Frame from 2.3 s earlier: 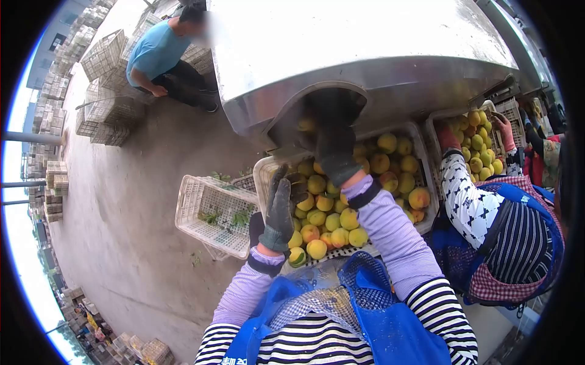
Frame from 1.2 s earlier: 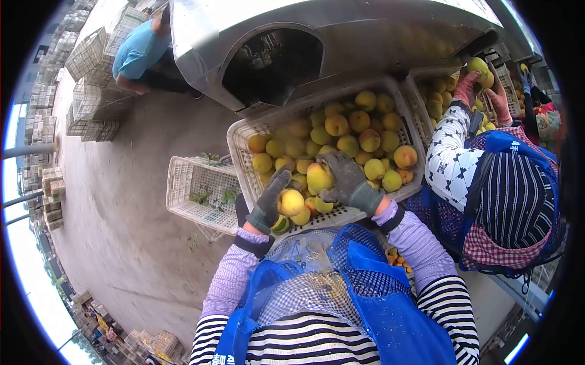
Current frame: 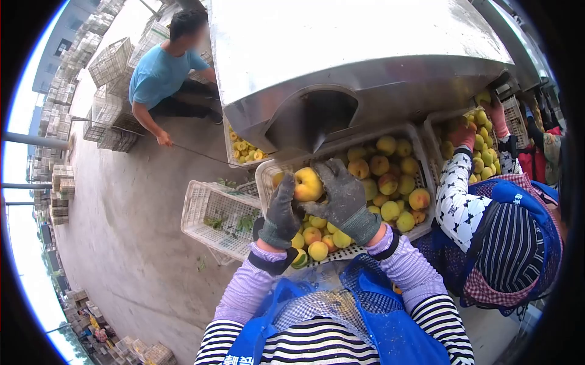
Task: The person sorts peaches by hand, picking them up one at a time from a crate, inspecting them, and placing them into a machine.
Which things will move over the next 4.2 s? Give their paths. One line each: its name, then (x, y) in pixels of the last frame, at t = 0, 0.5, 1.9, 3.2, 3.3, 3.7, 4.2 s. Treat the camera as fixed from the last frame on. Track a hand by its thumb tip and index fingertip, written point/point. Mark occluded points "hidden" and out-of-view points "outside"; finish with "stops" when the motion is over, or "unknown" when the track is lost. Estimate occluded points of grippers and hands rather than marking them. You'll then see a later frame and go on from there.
yellow peach with red blush: hidden hidden (299, 187) (303, 118) (300, 105) hidden hidden
left hand: (288, 179)/(298, 168) (278, 180)/(287, 175) (298, 179)/(287, 157) (288, 180)/(281, 167) (294, 185)/(284, 174) (319, 189)/(297, 179) (318, 189)/(304, 174)
right hand: (303, 205)/(315, 162) (303, 123)/(309, 108) (308, 153)/(324, 128) (291, 129)/(306, 110) (308, 132)/(318, 114) (342, 182)/(342, 165) (351, 189)/(350, 165)

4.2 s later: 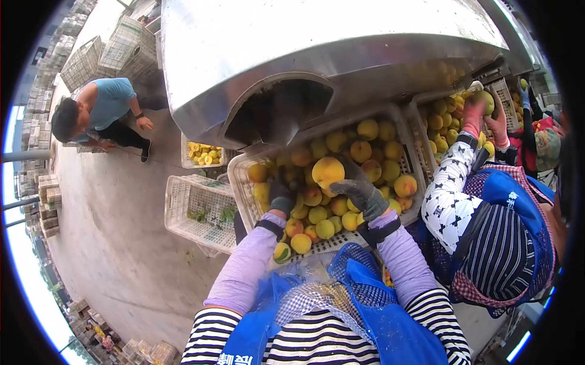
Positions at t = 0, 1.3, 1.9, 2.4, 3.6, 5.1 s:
yellow peach: hidden (258, 191) (272, 127) hidden hidden hidden
left hand: (296, 181)/(280, 166) (268, 213)/(247, 176) (272, 179)/(246, 160) (241, 181)/(263, 161) (294, 184)/(269, 177) (230, 165)/(250, 151)
right hand: (330, 187)/(328, 158) (271, 199)/(281, 143) (263, 137)/(280, 109) (279, 221)/(285, 172) (300, 158)/(302, 152) (258, 145)/(275, 107)

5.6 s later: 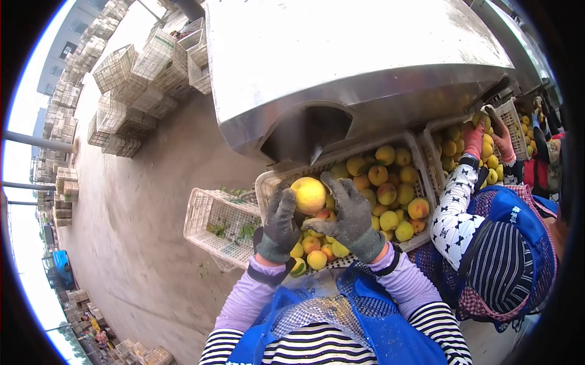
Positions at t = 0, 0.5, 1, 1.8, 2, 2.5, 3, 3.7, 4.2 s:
yellow peach: (308, 195) (309, 176) (296, 134) hidden hidden hidden hidden hidden hidden
left hand: (288, 191)/(304, 178) (286, 171)/(296, 158) (281, 179)/(280, 162) (296, 188)/(291, 171) (274, 188)/(281, 176) (259, 201)/(266, 185) (293, 206)/(279, 185) (185, 195)/(194, 172) (178, 197)/(187, 184)
right hand: (307, 223)/(326, 174) (304, 196)/(316, 154) (286, 145)/(302, 124) (305, 229)/(295, 201) (301, 235)/(283, 211) (273, 233)/(259, 219) (311, 184)/(277, 195) (210, 176)/(211, 158) (217, 178)/(220, 165)

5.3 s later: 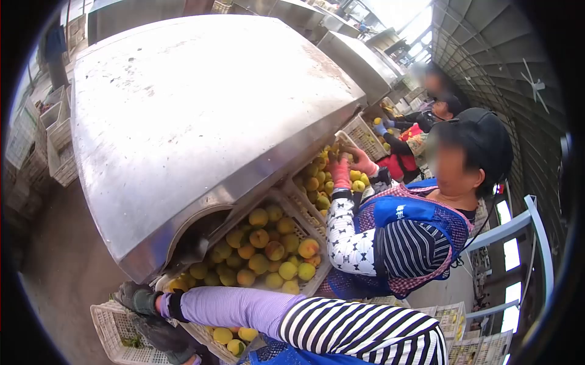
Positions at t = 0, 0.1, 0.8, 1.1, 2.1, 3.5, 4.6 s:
yellow peach: hidden hidden hidden hidden (260, 210) (248, 247) hidden
left hand: (130, 299)/(121, 293) (129, 292)/(119, 285) (117, 283)/(102, 276) (113, 289)/(96, 281) (196, 336)/(185, 327) (252, 255)/(232, 240) (234, 292)/(214, 276)
right hand: (119, 304)/(121, 301) (117, 309)/(117, 304) (105, 312)/(95, 295) (120, 301)/(120, 291) (257, 217)/(261, 203) (265, 258)/(252, 219) (247, 235)/(251, 218)

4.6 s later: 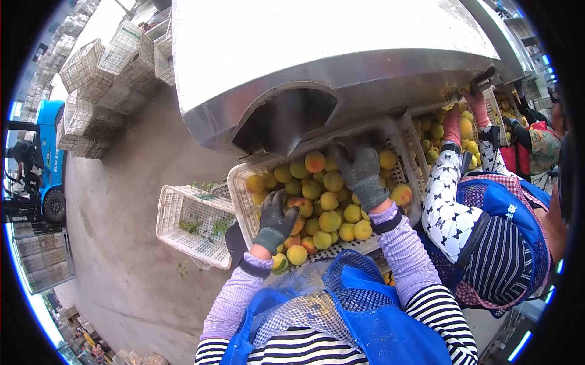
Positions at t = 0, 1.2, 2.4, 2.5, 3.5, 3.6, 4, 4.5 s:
red and yellow peach: (315, 162) (326, 205) hidden hidden hidden hidden hidden hidden
yellow peach: hidden (336, 243) (283, 223) (293, 224) (261, 121) hidden hidden hidden
left hand: (292, 210)/(281, 187) (330, 220)/(324, 189) (246, 225)/(273, 201) (252, 224)/(277, 199) (246, 208)/(248, 191) (262, 201)/(262, 187) (312, 211)/(305, 198) (283, 227)/(289, 211)
right hand: (327, 155)/(338, 139) (350, 230)/(358, 183) (279, 244)/(285, 200) (288, 242)/(296, 201) (262, 129)/(273, 110) (299, 149)/(302, 138) (317, 189)/(323, 177) (292, 243)/(309, 201)

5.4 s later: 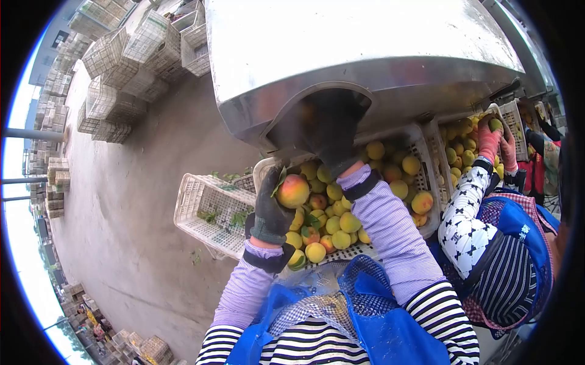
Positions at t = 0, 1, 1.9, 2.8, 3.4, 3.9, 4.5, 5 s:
red and yellow peach with leaf: (292, 191) (334, 203) (328, 184) hidden hidden hidden hidden hidden
yellow peach with red blush: hidden hidden hidden hidden (343, 221) (310, 128) hidden hidden
yellow peach: hidden hidden hidden (346, 217) (328, 251) (295, 207) (324, 204) (305, 130)
left hand: (290, 183)/(290, 167) (324, 215)/(321, 190) (314, 201)/(306, 177) (347, 217)/(340, 207) (332, 231)/(330, 210) (284, 185)/(290, 169) (333, 227)/(313, 186) (292, 205)/(267, 176)
right hand: (292, 126)/(311, 95) (332, 227)/(363, 185) (319, 202)/(340, 164) (355, 198)/(351, 183) (341, 244)/(353, 202) (303, 138)/(323, 116) (321, 227)/(339, 177) (294, 142)/(312, 110)

